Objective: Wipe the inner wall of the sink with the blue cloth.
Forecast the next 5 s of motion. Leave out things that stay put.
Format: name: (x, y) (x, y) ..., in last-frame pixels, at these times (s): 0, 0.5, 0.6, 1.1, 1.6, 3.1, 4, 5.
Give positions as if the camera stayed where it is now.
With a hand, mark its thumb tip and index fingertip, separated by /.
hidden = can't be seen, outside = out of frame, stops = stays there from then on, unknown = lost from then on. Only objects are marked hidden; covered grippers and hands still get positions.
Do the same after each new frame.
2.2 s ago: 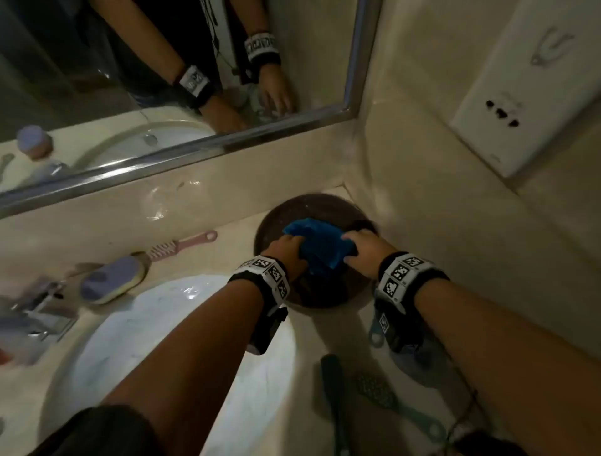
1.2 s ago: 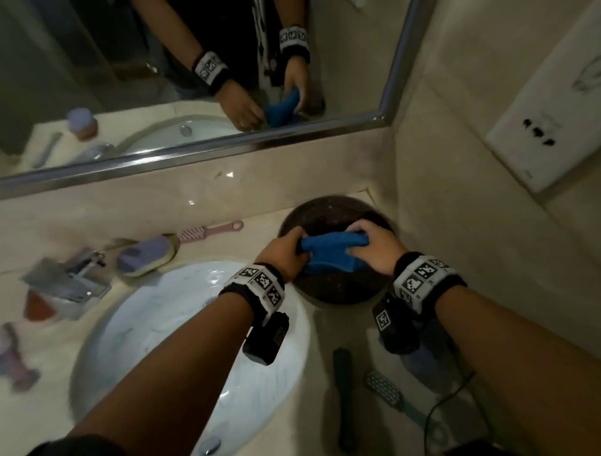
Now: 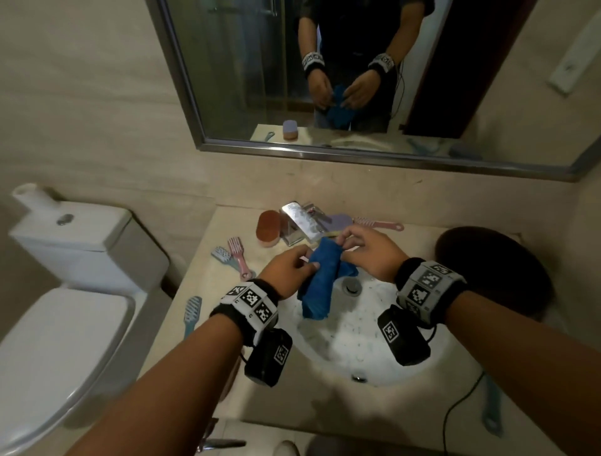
blue cloth: (322, 276) (320, 257) (322, 268) (323, 260) (325, 261) (296, 281) (285, 295) (289, 319)
left hand: (318, 263)/(314, 266) (316, 247)/(306, 253) (319, 247)/(310, 250) (305, 242)/(306, 245) (310, 244)/(318, 235) (275, 331)/(267, 274) (273, 335)/(266, 272) (273, 337)/(266, 272)
right hand: (341, 255)/(337, 246) (335, 252)/(324, 233) (326, 257)/(314, 239) (326, 257)/(327, 241) (336, 263)/(325, 244) (298, 279)/(303, 272) (286, 294)/(282, 287) (290, 321)/(286, 313)

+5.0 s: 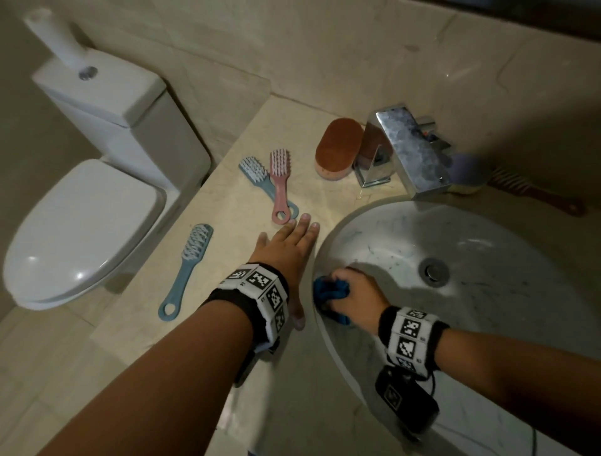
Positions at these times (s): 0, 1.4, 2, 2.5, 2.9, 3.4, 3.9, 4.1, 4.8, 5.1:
blue cloth: (330, 297) (356, 240) (370, 231) (360, 243) (337, 261) (337, 267) (336, 303) (334, 280) (330, 292) (336, 328)
right hand: (330, 300)/(327, 287) (358, 232)/(364, 228) (374, 226)/(381, 223) (358, 236)/(366, 231) (341, 258)/(344, 255) (343, 261)/(343, 255) (336, 303)/(330, 294) (334, 279)/(334, 271) (325, 290)/(321, 279) (329, 330)/(324, 317)

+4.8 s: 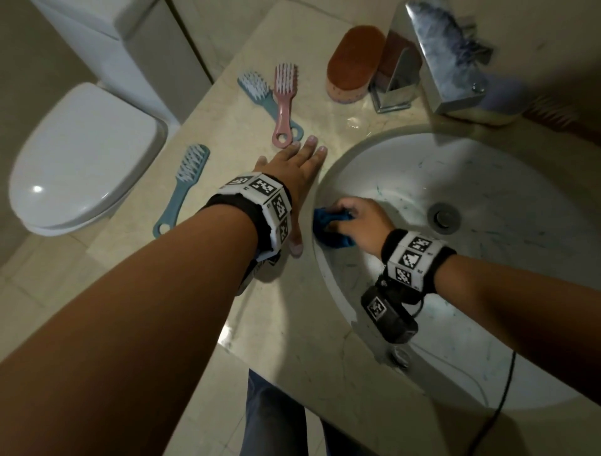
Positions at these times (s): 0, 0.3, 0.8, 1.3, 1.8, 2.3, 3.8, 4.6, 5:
blue cloth: (332, 227) (334, 262) (330, 231) (334, 259) (353, 298) (379, 331) (342, 191) (394, 165) (406, 165)
left hand: (296, 253)/(321, 146) (297, 254)/(321, 145) (295, 254)/(320, 147) (296, 253)/(320, 145) (295, 252)/(321, 145) (301, 274)/(312, 164) (301, 243)/(331, 141) stops
right hand: (327, 224)/(323, 213) (326, 263)/(323, 249) (328, 231)/(324, 220) (331, 264)/(322, 252) (355, 306)/(339, 295) (381, 334)/(363, 328) (343, 194)/(344, 182) (396, 160)/(405, 156) (408, 159)/(418, 157)

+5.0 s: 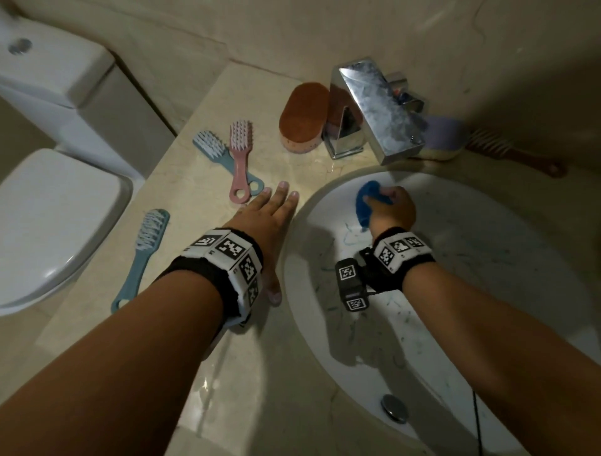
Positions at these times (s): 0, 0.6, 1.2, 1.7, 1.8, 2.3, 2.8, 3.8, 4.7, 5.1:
blue cloth: (370, 201) (428, 203) (324, 225) (310, 282) (313, 246) (309, 264) (326, 334) (337, 344) (345, 221) (349, 203)
right hand: (370, 196)/(380, 193) (435, 199)/(453, 197) (324, 227)/(325, 225) (309, 278)/(304, 270) (316, 244)/(311, 239) (307, 263)/(304, 253) (321, 338)/(311, 324) (336, 345)/(322, 336) (350, 213)/(359, 211) (349, 201)/(354, 194)

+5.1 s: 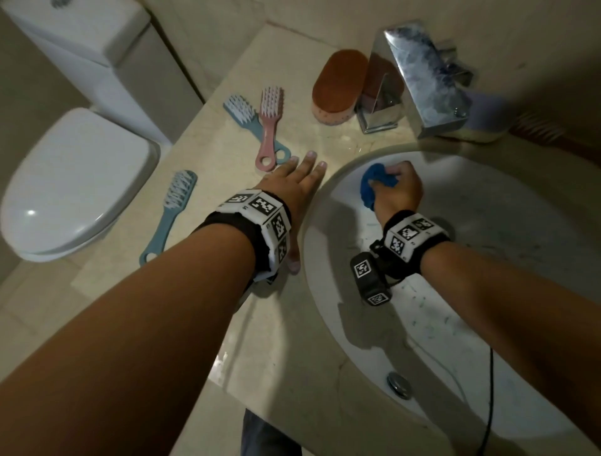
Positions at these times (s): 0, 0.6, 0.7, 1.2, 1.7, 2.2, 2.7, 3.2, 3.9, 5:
blue cloth: (375, 182) (417, 281) (434, 297) outside hidden hidden hidden hidden hidden (441, 315)
left hand: (293, 264)/(320, 158) (318, 280)/(336, 203) (327, 303)/(344, 221) outside/(508, 359) unknown
right hand: (375, 180)/(382, 173) (431, 291)/(410, 271) (445, 306)/(437, 273) outside unknown

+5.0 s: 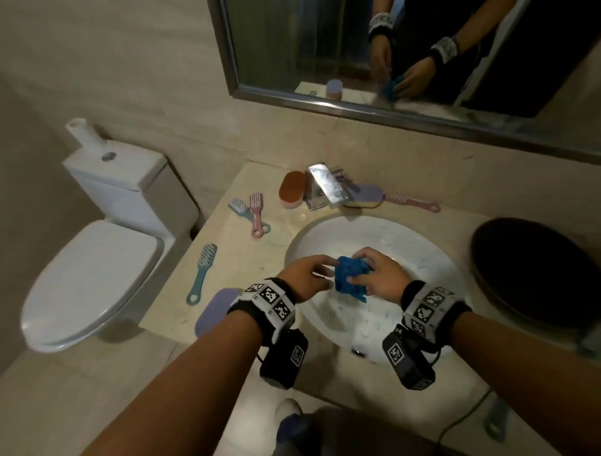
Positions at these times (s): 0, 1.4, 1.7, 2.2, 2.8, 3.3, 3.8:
blue cloth: (351, 277) (346, 236) (325, 238) (358, 234) (305, 268) (299, 289) (303, 281)
left hand: (330, 283)/(337, 264) (285, 299)/(285, 235) stops
right hand: (347, 280)/(353, 266) (343, 236)/(349, 234) (324, 239)/(331, 234) (358, 234)/(364, 229) (312, 271)/(305, 265) (303, 288)/(296, 275) (302, 284)/(298, 272)

